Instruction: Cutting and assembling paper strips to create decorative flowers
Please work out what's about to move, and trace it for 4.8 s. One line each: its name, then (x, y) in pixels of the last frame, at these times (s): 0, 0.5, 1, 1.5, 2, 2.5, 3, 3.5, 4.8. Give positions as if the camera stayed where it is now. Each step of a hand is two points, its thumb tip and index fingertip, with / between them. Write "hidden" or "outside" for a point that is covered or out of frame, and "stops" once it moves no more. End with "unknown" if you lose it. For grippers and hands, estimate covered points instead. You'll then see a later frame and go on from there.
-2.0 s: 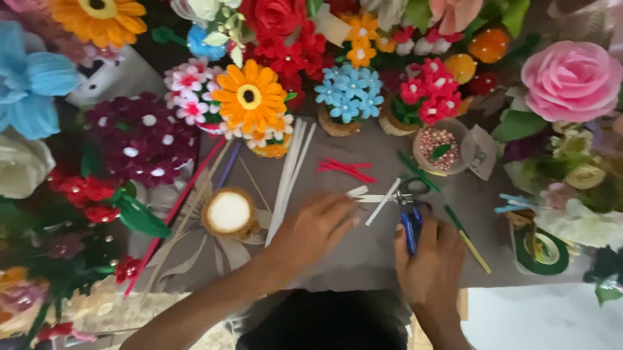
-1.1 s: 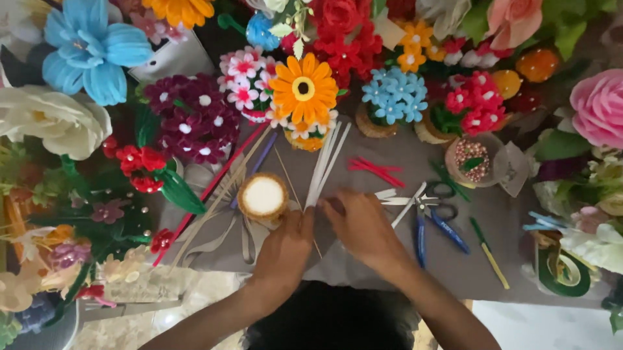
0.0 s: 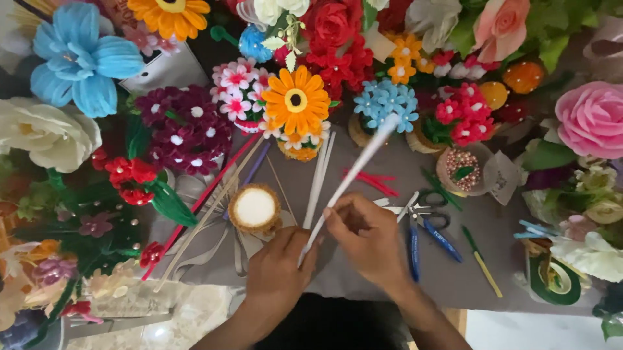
long white pipe cleaner: (346, 187) (443, 185) (340, 251) (309, 257) (307, 261) (337, 246) (356, 238) (371, 247) (347, 246)
short white pipe cleaner piece: (381, 202) (381, 202) (381, 202) (381, 202) (347, 210) (403, 200) (401, 203) (412, 187) (410, 204)
left hand: (315, 240)/(309, 237) (352, 274)/(355, 266) (357, 222)/(363, 225) (329, 213)/(336, 224) (326, 207)/(333, 212) (362, 201)/(367, 207) (384, 200)/(386, 200) (398, 196)/(398, 193) (388, 210)/(388, 209)
right hand: (326, 211)/(330, 221) (423, 199)/(422, 205) (334, 271)/(335, 274) (393, 232)/(391, 220) (348, 221)/(350, 219) (391, 190)/(400, 182) (397, 179)/(398, 174) (398, 210)/(413, 189) (402, 193)/(401, 194)

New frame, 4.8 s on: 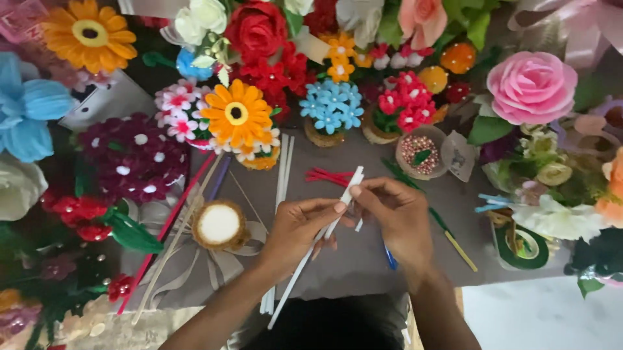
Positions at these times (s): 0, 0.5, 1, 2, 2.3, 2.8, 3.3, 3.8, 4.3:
long white pipe cleaner: (313, 247) (316, 247) (313, 250) (317, 248) (325, 252) (330, 243) (325, 239) (323, 237) (321, 236)
short white pipe cleaner piece: (346, 199) (350, 201) (350, 203) (351, 202) (359, 197) (367, 184) stops
left hand: (344, 206)/(347, 205) (348, 207)/(351, 207) (346, 212)/(350, 210) (348, 208)/(352, 207) (353, 209)/(360, 212) (348, 216)/(357, 224) (346, 213)/(351, 218) (345, 212)/(349, 218) (340, 213)/(344, 214)
right hand: (355, 188)/(355, 189) (360, 186)/(360, 187) (360, 186)/(358, 189) (357, 187)/(355, 191) (363, 180)/(361, 186) (371, 172)/(368, 179) stops

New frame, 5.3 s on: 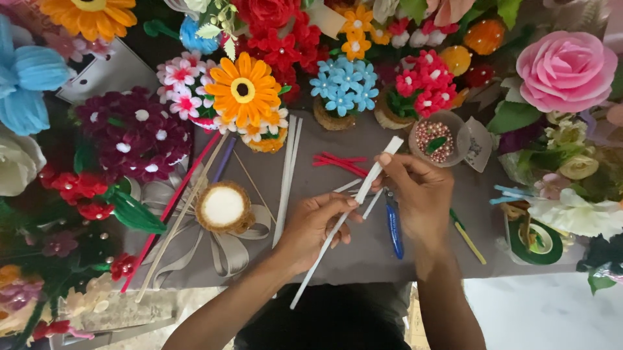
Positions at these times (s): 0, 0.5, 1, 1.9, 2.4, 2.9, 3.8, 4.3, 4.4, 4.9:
blue-handled cutting pliers: (394, 226) (394, 226) (405, 214) (390, 222) (391, 223) (389, 228) (370, 236) stops
long white pipe cleaner: (340, 223) (321, 224) (320, 220) (317, 219) (321, 217) (326, 219) (361, 238) (374, 229) (369, 223) (355, 205)
short white pipe cleaner piece: (379, 171) (365, 179) (351, 178) stops
left hand: (355, 203)/(357, 204) (335, 205)/(335, 208) (335, 200)/(338, 201) (351, 194)/(354, 199) (352, 199)/(355, 202) (354, 203)/(354, 209) (323, 164)/(332, 166) (331, 167)/(338, 170) (330, 167)/(340, 168) (352, 173)/(366, 177)
right hand: (383, 155)/(380, 161) (375, 169)/(377, 168) (393, 243)/(420, 216) (395, 241)/(383, 210) (395, 241)/(385, 219) (382, 234)/(395, 245) (373, 252)/(389, 211) (368, 243)/(377, 228) (379, 249)/(372, 239) (360, 206)/(353, 224)

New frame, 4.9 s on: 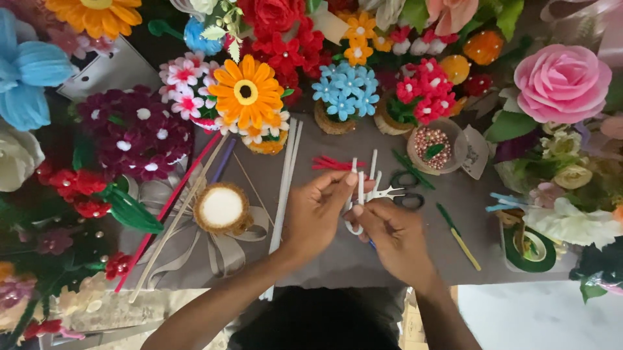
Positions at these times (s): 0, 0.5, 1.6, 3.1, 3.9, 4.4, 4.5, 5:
long white pipe cleaner: (354, 209) (353, 211) (347, 240) (344, 235) (353, 235) (356, 221) (355, 218) (360, 217)
left hand: (353, 177)/(366, 181) (358, 181)/(368, 181) (365, 210)/(373, 219) (362, 215)/(364, 223) (358, 229)/(357, 240) (348, 221)/(356, 228) (346, 221)/(354, 225) (340, 230)/(345, 235)
right hand: (359, 209)/(352, 228) (349, 207)/(348, 232) (375, 207)/(368, 197) (371, 224)/(363, 212) (368, 229)/(362, 227) (371, 219)/(365, 217) (377, 215)/(368, 211) (388, 213)/(382, 208)

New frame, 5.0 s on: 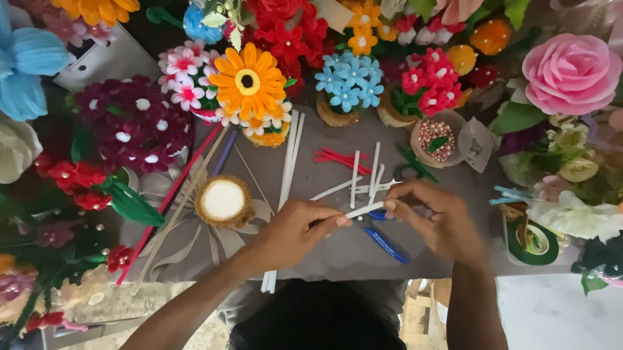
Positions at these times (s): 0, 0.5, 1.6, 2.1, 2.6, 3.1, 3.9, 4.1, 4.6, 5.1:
blue-handled cutting pliers: (382, 231) (382, 231) (383, 229) (400, 229) (377, 225) (378, 223) (383, 229) (385, 231) (413, 209) (402, 207)
long white pipe cleaner: (364, 210) (368, 211) (330, 206) (338, 191) (344, 196) (348, 193) (341, 204) (342, 205) (386, 188) (369, 202)
left hand: (344, 223)/(349, 228) (337, 224)/(350, 222) (335, 189)/(342, 177) (344, 186)/(347, 180) (353, 192)/(357, 185) (353, 192)/(356, 185) (356, 200)/(362, 193) (354, 202)/(359, 195) (387, 185)/(390, 182) (284, 192)/(292, 185)
right hand: (392, 207)/(386, 201) (397, 206)/(393, 203) (381, 249)/(401, 212) (409, 240)/(387, 217) (390, 223)/(357, 240) (388, 222)/(358, 234) (390, 224)/(371, 248) (391, 226)/(366, 240) (405, 221)/(424, 199) (376, 207)/(406, 184)

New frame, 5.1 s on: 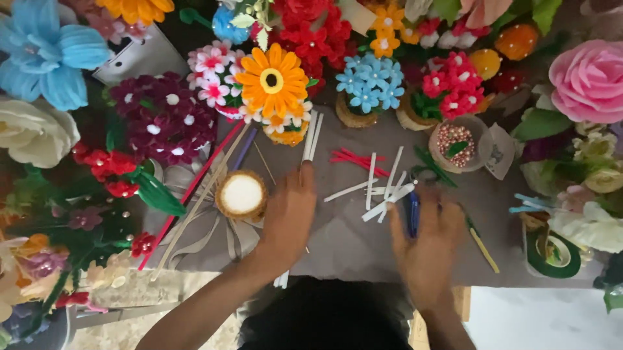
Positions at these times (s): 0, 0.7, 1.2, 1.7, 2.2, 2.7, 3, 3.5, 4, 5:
short white pipe cleaner piece: (371, 181) (371, 181) (371, 181) (371, 181) (371, 181) (383, 164) (387, 157) (386, 149) (392, 162) (392, 169)
long white pipe cleaner: (308, 175) (306, 199) (307, 191) (313, 192) (304, 205) (328, 207) (343, 210) (330, 212) (329, 215) (327, 217)
left hand: (299, 189)/(307, 182) (304, 183)/(311, 158) (312, 177)/(314, 154) (323, 183)/(326, 172) (339, 149)/(343, 148) (363, 167)/(362, 161) (379, 167)/(378, 160) (374, 166)/(375, 162) (376, 178)/(378, 171) (374, 178)/(376, 170)
right hand: (390, 208)/(421, 186) (308, 219)/(308, 215) (305, 209)/(310, 214) (299, 227)/(303, 219) (358, 197)/(357, 195) (386, 178)/(386, 179) (382, 174)/(384, 179) (386, 172)/(391, 163) (386, 159)/(384, 161) (384, 161)/(382, 158)

